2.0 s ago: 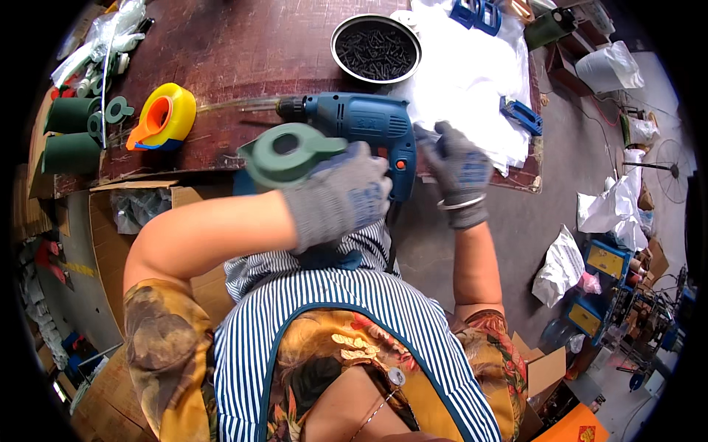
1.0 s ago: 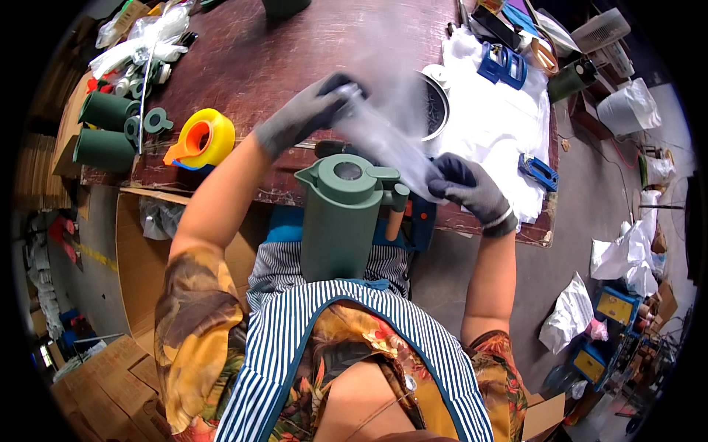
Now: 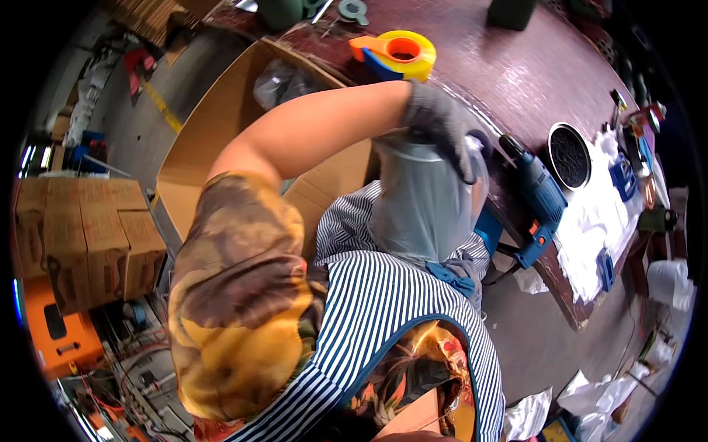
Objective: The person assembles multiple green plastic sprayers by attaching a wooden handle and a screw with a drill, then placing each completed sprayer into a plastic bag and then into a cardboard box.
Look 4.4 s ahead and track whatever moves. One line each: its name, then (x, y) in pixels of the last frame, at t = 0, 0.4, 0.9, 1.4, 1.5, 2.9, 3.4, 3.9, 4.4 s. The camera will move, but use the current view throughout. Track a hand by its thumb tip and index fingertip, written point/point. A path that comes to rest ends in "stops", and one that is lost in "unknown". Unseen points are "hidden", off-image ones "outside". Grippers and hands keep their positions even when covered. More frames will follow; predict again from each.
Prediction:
green jug with wooden handle: (426, 199) (201, 122) (270, 120) hidden hidden (257, 118) stops
green jug with wooden handle: (511, 12) (511, 12) (511, 12) outside (511, 3) (442, 215) stops
blue electric drill: (541, 190) (541, 190) (541, 190) (530, 197) (532, 203) (541, 231) (539, 243) stops
clear plastic bag: (428, 196) (203, 114) (271, 116) hidden hidden (257, 118) stops
small black screw: hidden hidden hidden hidden hidden hidden (481, 127) (492, 138) (494, 138)
left hand: (462, 182)/(478, 154) (153, 152)/(150, 121) (274, 121)/(278, 112) outside outside (566, 159)/(569, 145) (487, 123)/(487, 118) (492, 128)/(492, 128) (497, 129)/(499, 129)
right hand: (437, 281)/(441, 265) (444, 228)/(445, 209) (459, 239)/(463, 222) (513, 238)/(552, 233) (513, 241)/(552, 236) (513, 263)/(558, 264) (516, 278)/(551, 277) (516, 277)/(552, 277) (522, 280)/(546, 275)

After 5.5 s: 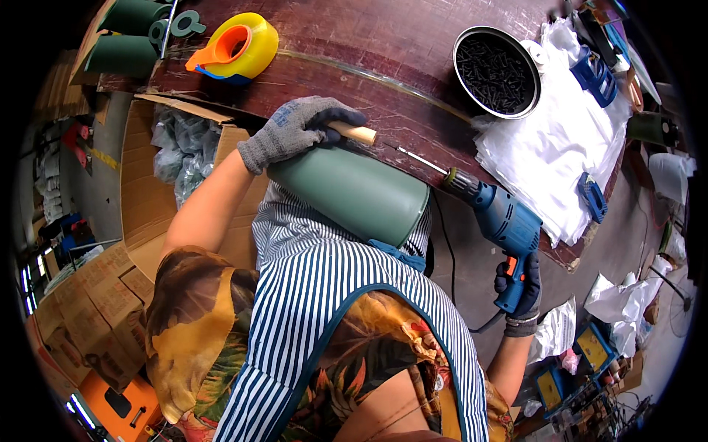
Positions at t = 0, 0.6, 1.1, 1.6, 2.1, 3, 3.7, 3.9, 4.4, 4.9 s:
green jug with wooden handle: (348, 190) (348, 193) (349, 195) (348, 195) (348, 194) (346, 194) (334, 204) (366, 173) (379, 171) (379, 171)
blue electric drill: (507, 219) (488, 192) (487, 191) (485, 191) (484, 191) (484, 188) (476, 166) (463, 130) stops
clear plastic bag: hidden hidden hidden hidden hidden hidden hidden hidden (550, 135) (538, 118)
left hand: (330, 140)/(352, 117) (333, 137)/(351, 119) (332, 138)/(350, 121) (330, 137)/(348, 121) (331, 138)/(348, 122) (334, 138)/(350, 120) (323, 184)/(351, 160) (405, 220)/(409, 216) (541, 129)/(537, 111) (529, 67)/(578, 39)
right hand: (536, 257)/(511, 253) (525, 230)/(497, 231) (524, 228)/(490, 227) (522, 226)/(484, 226) (521, 229)/(488, 227) (521, 227)/(486, 228) (488, 208)/(482, 200) (499, 174)/(522, 176) (576, 134)/(576, 119) (595, 146)/(577, 132)

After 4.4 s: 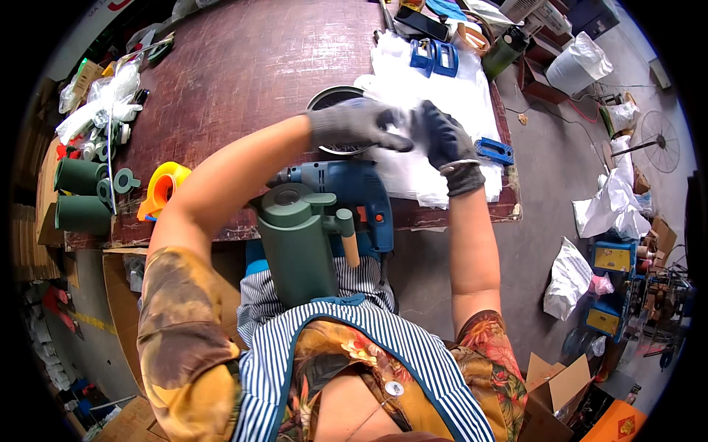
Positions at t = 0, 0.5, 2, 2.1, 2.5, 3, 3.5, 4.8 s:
green jug with wooden handle: (301, 243) (301, 243) (276, 275) (273, 277) (142, 368) (159, 331) (215, 369) hidden
green jug with wooden handle: hidden hidden (232, 79) (232, 79) (232, 79) (232, 79) (232, 79) (198, 194)
blue electric drill: (348, 182) (348, 182) (348, 182) (348, 182) (348, 182) (348, 182) (348, 182) (394, 211)
clear plastic bag: (409, 133) (377, 130) (278, 277) (275, 279) (144, 362) (160, 331) (212, 368) hidden
left hand: (391, 135)/(384, 124) (357, 97)/(369, 48) (285, 244)/(283, 209) (280, 250)/(280, 216) (136, 389)/(122, 378) (143, 326)/(141, 322) (226, 355)/(217, 346) (121, 203)/(118, 177)
right hand: (433, 113)/(427, 103) (432, 112)/(411, 115) (341, 307)/(338, 284) (343, 309)/(337, 287) (337, 285)/(330, 261) (334, 292)/(335, 267) (338, 291)/(328, 264) (410, 264)/(446, 228)

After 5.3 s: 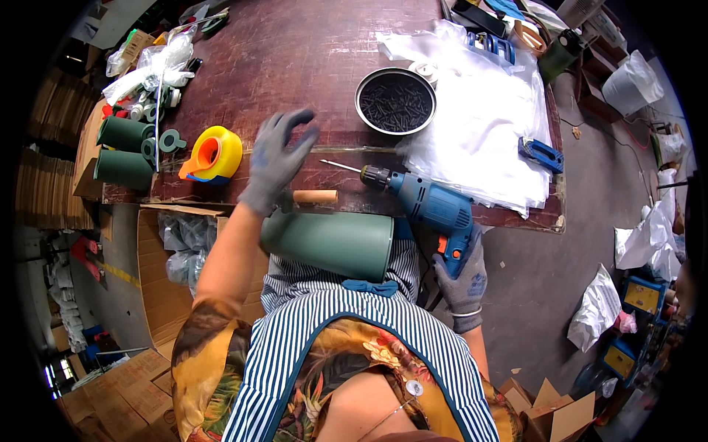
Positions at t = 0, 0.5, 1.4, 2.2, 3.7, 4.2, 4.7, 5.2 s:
left hand: (320, 137)/(313, 120) (378, 91)/(376, 82) (319, 158)/(329, 145) (301, 176)/(295, 142) (299, 207)/(308, 190) stops
right hand: (437, 258)/(480, 224) (435, 256)/(479, 224) (442, 258)/(475, 220) (479, 232)/(456, 234) (482, 216)/(459, 232) stops

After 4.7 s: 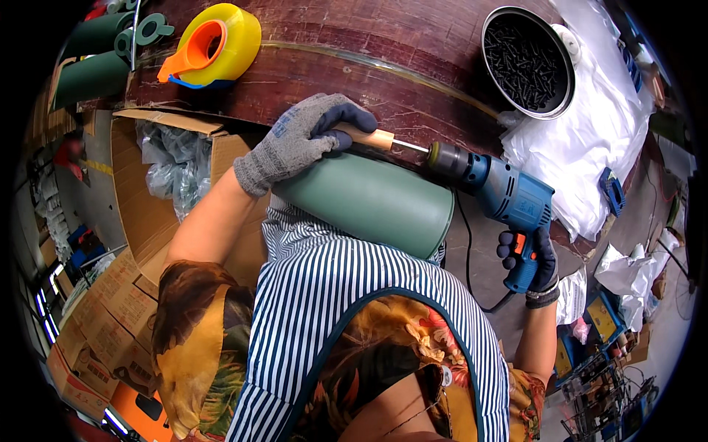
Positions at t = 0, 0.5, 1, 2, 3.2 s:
green jug with wooden handle: (364, 203) (363, 203) (364, 204) (376, 185) (421, 181)
blue electric drill: (514, 196) (514, 194) (514, 190) (454, 102) (454, 102)
left hand: (344, 143)/(363, 121) (342, 145)/(362, 123) (349, 146)/(363, 119) (419, 245)/(428, 239) (626, 35)/(614, 33)
right hand: (543, 224)/(512, 225) (543, 229)/(514, 224) (542, 225)/(512, 217) (493, 179)/(516, 176) (607, 43)/(606, 37)

